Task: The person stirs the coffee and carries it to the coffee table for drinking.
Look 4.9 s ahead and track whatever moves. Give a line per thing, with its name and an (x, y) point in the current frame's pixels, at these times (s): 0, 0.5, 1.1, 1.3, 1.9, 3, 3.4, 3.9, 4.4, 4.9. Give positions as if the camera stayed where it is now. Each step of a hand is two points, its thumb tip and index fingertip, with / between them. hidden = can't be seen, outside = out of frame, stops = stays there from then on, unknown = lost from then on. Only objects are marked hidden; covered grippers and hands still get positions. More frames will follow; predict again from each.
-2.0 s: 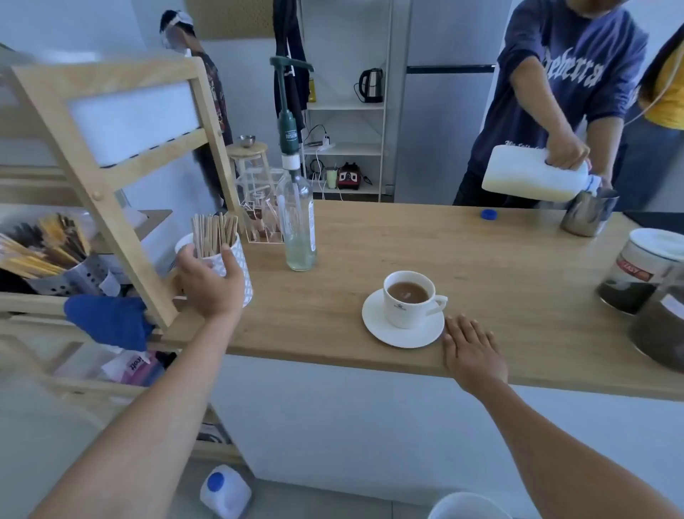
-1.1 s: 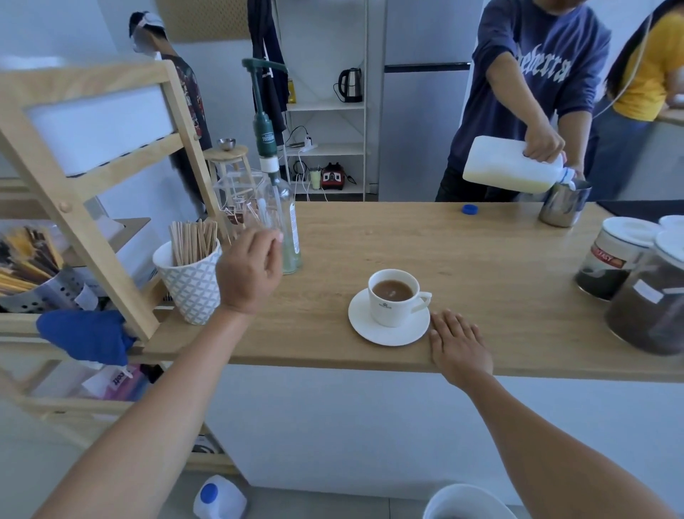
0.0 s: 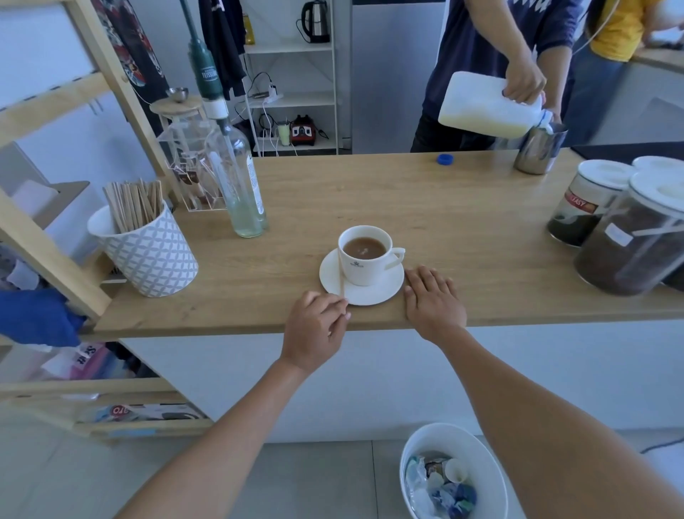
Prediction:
wooden stir stick: (341, 285) (343, 289) (343, 289) (343, 289) (317, 278) (272, 261) (271, 252) stops
white coffee cup: (364, 256) (364, 256) (364, 257) (364, 256) (339, 246) (292, 232) (292, 232) (291, 232) (267, 180) (242, 81)
white saucer: (361, 280) (361, 280) (362, 281) (362, 281) (338, 271) (290, 254) stops
left hand: (343, 310)/(345, 301) (308, 247)/(288, 242) (339, 233)/(327, 255) (344, 237)/(327, 256) (317, 228)/(302, 247) (259, 205)/(255, 228) (233, 201)/(265, 216) (235, 196)/(274, 215) (201, 127)/(256, 160) outside/(227, 64)
right hand: (410, 286)/(411, 267) (428, 252)/(420, 257) (408, 234)/(396, 256) (404, 237)/(391, 260) (374, 226)/(368, 251) (329, 211)/(329, 227) (323, 207)/(323, 221) (319, 213)/(311, 233) (297, 157)/(293, 183) (278, 55)/(275, 83)

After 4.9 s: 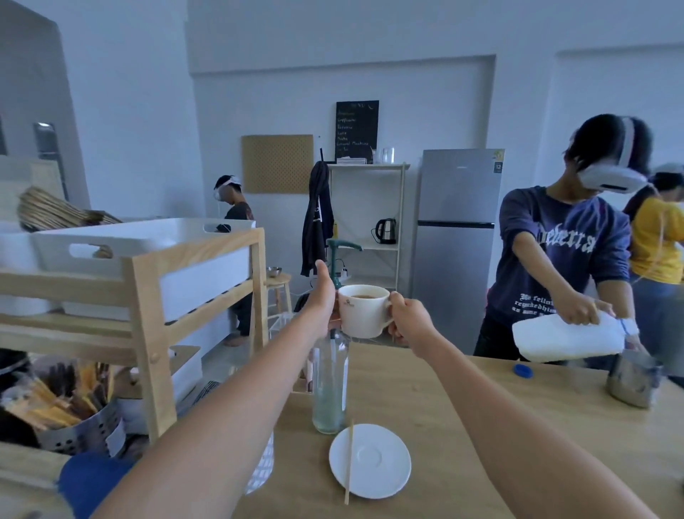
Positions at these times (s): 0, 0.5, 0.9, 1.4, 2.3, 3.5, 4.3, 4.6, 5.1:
white coffee cup: (363, 310) (363, 290) (365, 283) (356, 286) (363, 296) (361, 314) (373, 402) (373, 429) (372, 438)
left hand: (320, 260)/(352, 295) (325, 231)/(332, 271) (352, 199)/(345, 193) (359, 229)/(355, 227) (359, 245)/(341, 250) (322, 295)/(338, 323) (338, 382)/(354, 404) (337, 406)/(355, 425) (338, 396)/(355, 431)
right hand: (394, 296)/(389, 316) (394, 278)/(388, 293) (396, 270)/(389, 284) (387, 275)/(382, 289) (393, 287)/(388, 302) (396, 305)/(391, 320) (405, 393)/(403, 409) (403, 423)/(397, 438) (403, 433)/(397, 450)

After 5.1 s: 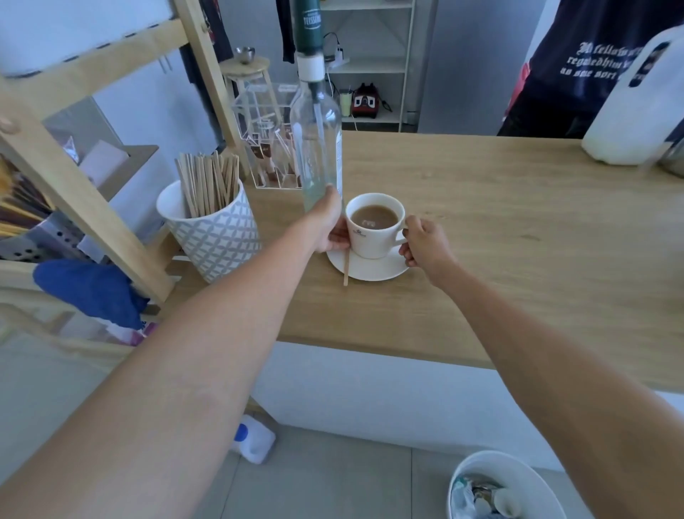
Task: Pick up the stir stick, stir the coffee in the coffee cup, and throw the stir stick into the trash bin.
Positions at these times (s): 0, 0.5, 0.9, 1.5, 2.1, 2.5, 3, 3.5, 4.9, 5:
wooden stir stick: (346, 262) (346, 262) (346, 262) (345, 248) (381, 194) (383, 188) (373, 186) (367, 192) (419, 188) (433, 196)
left hand: (331, 185)/(354, 222) (323, 183)/(325, 207) (316, 247)/(307, 228) (320, 260)/(313, 238) stops
right hand: (411, 219)/(403, 236) (424, 212)/(427, 223) (363, 270)/(348, 248) (339, 267)/(334, 266) (415, 144)/(402, 147) (402, 138)/(393, 146) (392, 142)/(382, 150) (379, 137)/(371, 147) (478, 155)/(460, 162) (487, 186)/(473, 190)

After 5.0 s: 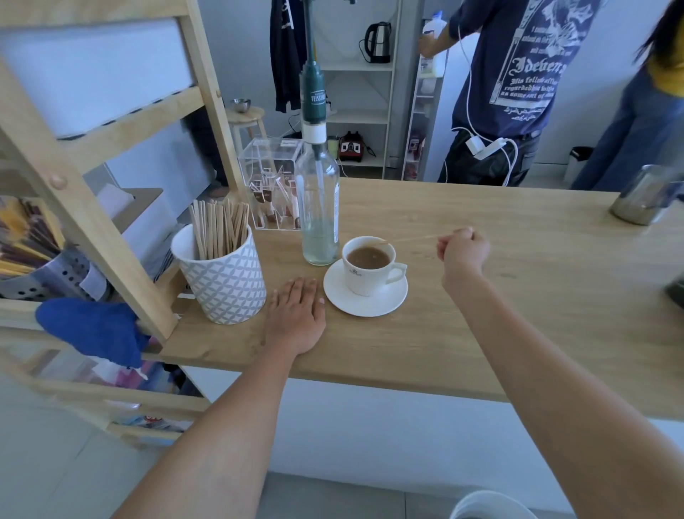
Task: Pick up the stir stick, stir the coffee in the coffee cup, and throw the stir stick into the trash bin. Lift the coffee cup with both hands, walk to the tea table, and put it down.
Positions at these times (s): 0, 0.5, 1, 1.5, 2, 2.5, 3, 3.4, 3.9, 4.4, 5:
wooden stir stick: (419, 238) (435, 264) (478, 283) outside outside hidden hidden hidden hidden hidden hidden
left hand: (318, 296)/(311, 276) (318, 296)/(309, 278) (347, 299)/(329, 274) (510, 395)/(481, 354) (510, 420)/(482, 375) (504, 420)/(481, 375) (508, 419)/(486, 374) (423, 335)/(407, 304) (323, 281)/(304, 255) (329, 236)/(322, 259) (356, 244)/(336, 271)
right hand: (467, 232)/(455, 236) (466, 277)/(460, 270) (544, 307)/(539, 301) outside outside outside outside (541, 375)/(536, 367) (410, 289)/(422, 276) (400, 244)/(404, 270) (387, 256)/(397, 286)

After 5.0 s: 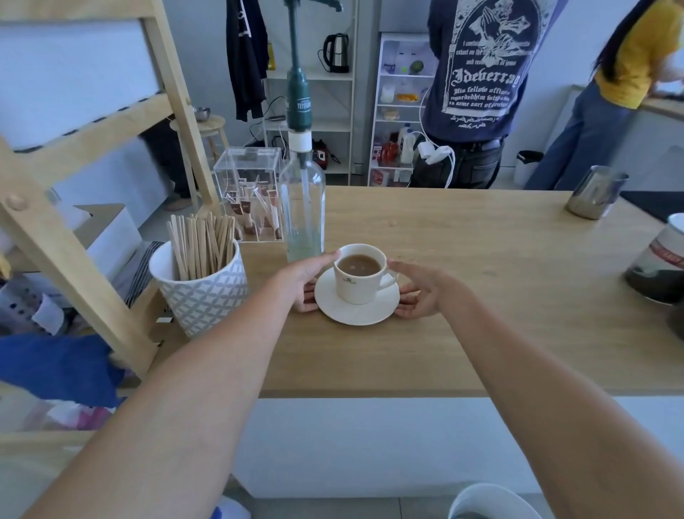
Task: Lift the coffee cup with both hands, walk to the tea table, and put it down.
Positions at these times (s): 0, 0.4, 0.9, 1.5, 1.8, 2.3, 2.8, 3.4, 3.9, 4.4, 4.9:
white coffee cup: (359, 274) (383, 278) (508, 323) outside hidden hidden hidden hidden hidden hidden hidden
white saucer: (357, 300) (379, 306) (496, 351) outside hidden hidden hidden hidden hidden hidden hidden
left hand: (346, 253)/(326, 281) (371, 257)/(353, 287) (495, 290)/(457, 320) outside unknown
right hand: (378, 263)/(388, 292) (405, 269)/(410, 300) (542, 315)/(533, 355) outside unknown

